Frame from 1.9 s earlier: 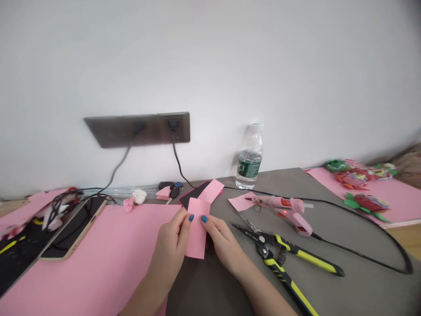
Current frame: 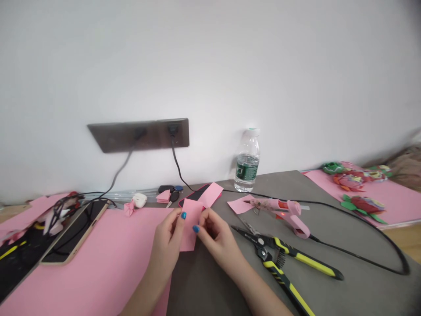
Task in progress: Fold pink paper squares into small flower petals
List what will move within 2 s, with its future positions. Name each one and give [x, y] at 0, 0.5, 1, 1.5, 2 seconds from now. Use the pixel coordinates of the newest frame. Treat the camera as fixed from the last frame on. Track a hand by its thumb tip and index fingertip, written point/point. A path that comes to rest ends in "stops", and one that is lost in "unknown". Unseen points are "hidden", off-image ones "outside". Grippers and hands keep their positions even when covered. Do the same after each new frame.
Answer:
pink paper square: [191, 225] [196, 226] [197, 217] [193, 223] [190, 225]
left hand: [185, 213]/[190, 217] [192, 214]/[194, 207] [192, 216]/[192, 202] [185, 214]/[187, 208] [187, 218]/[190, 227]
right hand: [195, 225]/[203, 230] [194, 228]/[198, 227] [199, 218]/[200, 226] [208, 211]/[211, 217] [203, 216]/[206, 221]

